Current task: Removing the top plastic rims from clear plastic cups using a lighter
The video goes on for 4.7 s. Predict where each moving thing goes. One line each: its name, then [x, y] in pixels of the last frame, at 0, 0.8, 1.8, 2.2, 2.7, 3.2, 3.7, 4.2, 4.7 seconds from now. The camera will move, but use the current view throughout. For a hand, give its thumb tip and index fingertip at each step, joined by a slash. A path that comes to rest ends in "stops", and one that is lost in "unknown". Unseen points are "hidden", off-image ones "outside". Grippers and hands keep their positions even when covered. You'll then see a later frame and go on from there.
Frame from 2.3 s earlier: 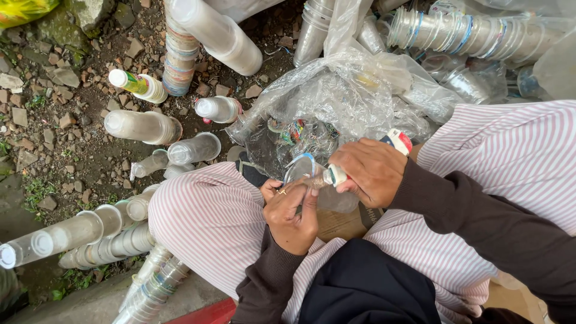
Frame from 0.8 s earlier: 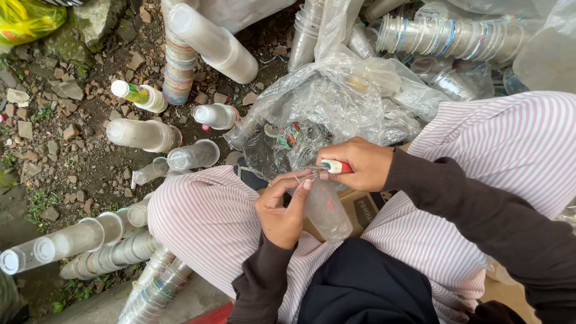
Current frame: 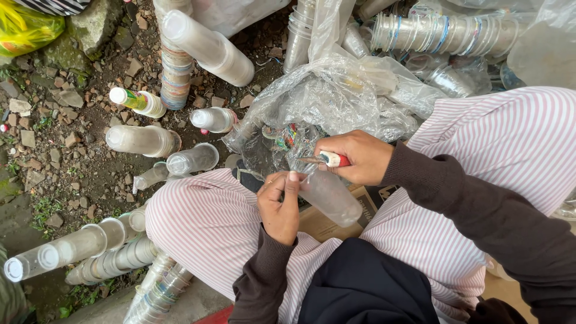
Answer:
red, white and blue utility knife: [335, 160] [349, 161] [348, 157] [349, 151] [373, 119] [354, 167] [357, 162] [356, 164] [352, 172]
clear plastic cup with blue rim: [328, 196] [289, 164] [298, 172] [313, 180] [307, 186] [293, 174] [304, 174] [305, 174] [309, 179]
left hand: [293, 174]/[306, 189] [296, 172]/[297, 173] [304, 180]/[302, 189] [299, 182]/[297, 190] [300, 191]/[293, 198] [300, 181]/[300, 193] [301, 181]/[297, 190] [305, 187]/[296, 196] [313, 188]/[294, 204]
right hand: [326, 166]/[312, 158] [317, 179]/[324, 157] [325, 178]/[331, 156] [320, 174]/[327, 151] [338, 131]/[350, 112] [323, 181]/[301, 160] [332, 162]/[310, 136] [323, 171]/[300, 152] [328, 177]/[301, 165]

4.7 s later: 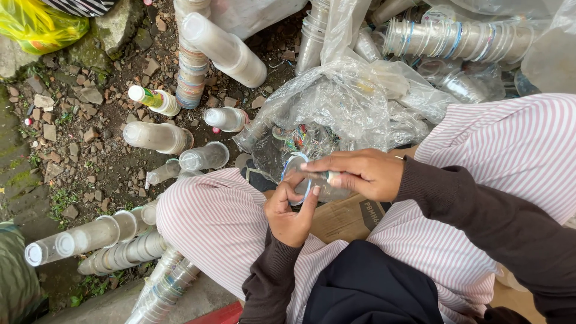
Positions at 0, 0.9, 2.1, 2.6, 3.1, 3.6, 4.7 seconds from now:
red, white and blue utility knife: [358, 174] [349, 143] [357, 157] [355, 169] [352, 170] [342, 175] [338, 161]
clear plastic cup with blue rim: [315, 180] [314, 164] [298, 159] [284, 163] [274, 167] [269, 172] [272, 172]
left hand: [318, 189]/[300, 204] [296, 177]/[275, 164] [289, 171]/[289, 174] [284, 171]/[292, 186] [282, 171]/[295, 188] [284, 177]/[298, 197] [278, 177]/[287, 194]
right hand: [334, 178]/[306, 166] [336, 152]/[341, 149] [325, 163]/[323, 132] [320, 183]/[325, 164] [319, 181]/[325, 164] [321, 185]/[324, 170] [316, 177]/[322, 150]

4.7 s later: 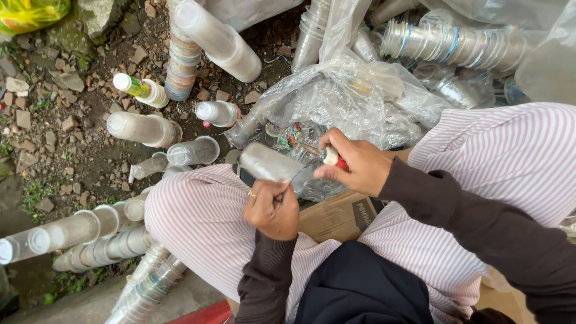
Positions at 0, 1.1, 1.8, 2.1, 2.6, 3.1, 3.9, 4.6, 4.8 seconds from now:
red, white and blue utility knife: [338, 159] [345, 164] [356, 143] [346, 154] [355, 149] [346, 156] [345, 156] [348, 138] [341, 160]
clear plastic cup with blue rim: [272, 167] [291, 154] [314, 165] [306, 173] [311, 175] [300, 167] [292, 166] [296, 163] [287, 158]
left hand: [278, 172]/[287, 190] [297, 168]/[299, 179] [307, 171]/[314, 180] [304, 169]/[302, 181] [302, 174]/[308, 182] [307, 173]/[304, 183] [308, 174]/[306, 183] [314, 175]/[311, 180] [304, 165]/[301, 171]
right hand: [315, 174]/[322, 147] [320, 177]/[325, 161] [330, 154]/[323, 133] [322, 178]/[313, 148] [320, 162]/[320, 148] [318, 177]/[310, 146] [326, 184]/[314, 152] [336, 140]/[330, 126] [328, 160]/[323, 160]

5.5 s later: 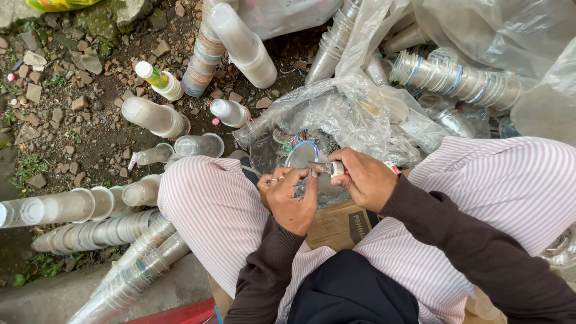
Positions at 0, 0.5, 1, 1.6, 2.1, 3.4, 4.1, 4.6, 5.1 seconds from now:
red, white and blue utility knife: [355, 168] [355, 165] [370, 157] [364, 164] [378, 147] [376, 164] [381, 165] [372, 168] [372, 164]
clear plastic cup with blue rim: [311, 164] [322, 182] [325, 175] [334, 192] [341, 201] [339, 197] [316, 165] [336, 188] [328, 163]
left hand: [316, 169]/[314, 175] [310, 169]/[313, 177] [314, 169]/[317, 172] [313, 173]/[320, 178] [316, 168]/[321, 179] [318, 172]/[321, 176] [321, 167]/[321, 170] [315, 171]/[321, 178] [326, 166]/[329, 169]
right hand: [333, 179]/[334, 160] [332, 184]/[331, 157] [347, 166]/[344, 141] [337, 189]/[332, 157] [343, 180]/[342, 147] [338, 185]/[344, 160] [348, 172]/[351, 153] [336, 181]/[339, 157] [346, 170]/[345, 156]

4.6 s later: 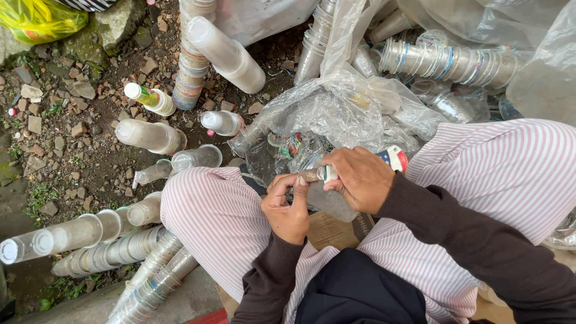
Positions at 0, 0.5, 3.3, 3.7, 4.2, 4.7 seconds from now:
red, white and blue utility knife: [358, 167] [358, 163] [471, 27] [418, 34] [437, 25] [474, 15]
clear plastic cup with blue rim: [324, 191] [311, 168] hidden hidden hidden hidden
clear plastic cup with pale rim: hidden hidden [392, 55] [398, 50] [407, 43] [438, 31]
left hand: [301, 177]/[308, 183] [310, 172]/[313, 174] [140, 290]/[137, 277] [240, 225]/[216, 207] [252, 231]/[232, 210] [258, 232]/[232, 215]
right hand: [323, 184]/[325, 160] [332, 171]/[331, 157] [439, 35]/[432, 24] [397, 52]/[389, 49] [416, 54]/[412, 53] [433, 35]/[439, 31]

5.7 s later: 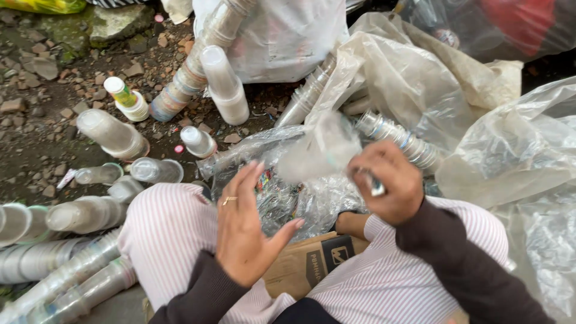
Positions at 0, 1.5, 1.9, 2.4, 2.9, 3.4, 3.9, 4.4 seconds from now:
red, white and blue utility knife: [373, 183] [344, 224] [323, 204] [312, 208] [302, 200] [319, 202] [319, 203] [318, 194]
clear plastic cup with pale rim: [320, 151] [292, 190] [286, 189] [285, 192] [283, 197] [295, 197] [291, 197] [285, 188]
left hand: [301, 222]/[260, 168] [294, 210]/[296, 210] [285, 190]/[281, 189] [285, 196]/[285, 197] [288, 200]/[289, 203] [292, 191]/[290, 184] [291, 195]/[291, 197] [291, 188]/[289, 195]
right hand: [353, 172]/[352, 168] [340, 192]/[340, 184] [318, 201]/[319, 199] [304, 210]/[310, 205] [298, 194]/[303, 188] [309, 200]/[314, 194] [307, 203]/[313, 194] [311, 191]/[312, 187]

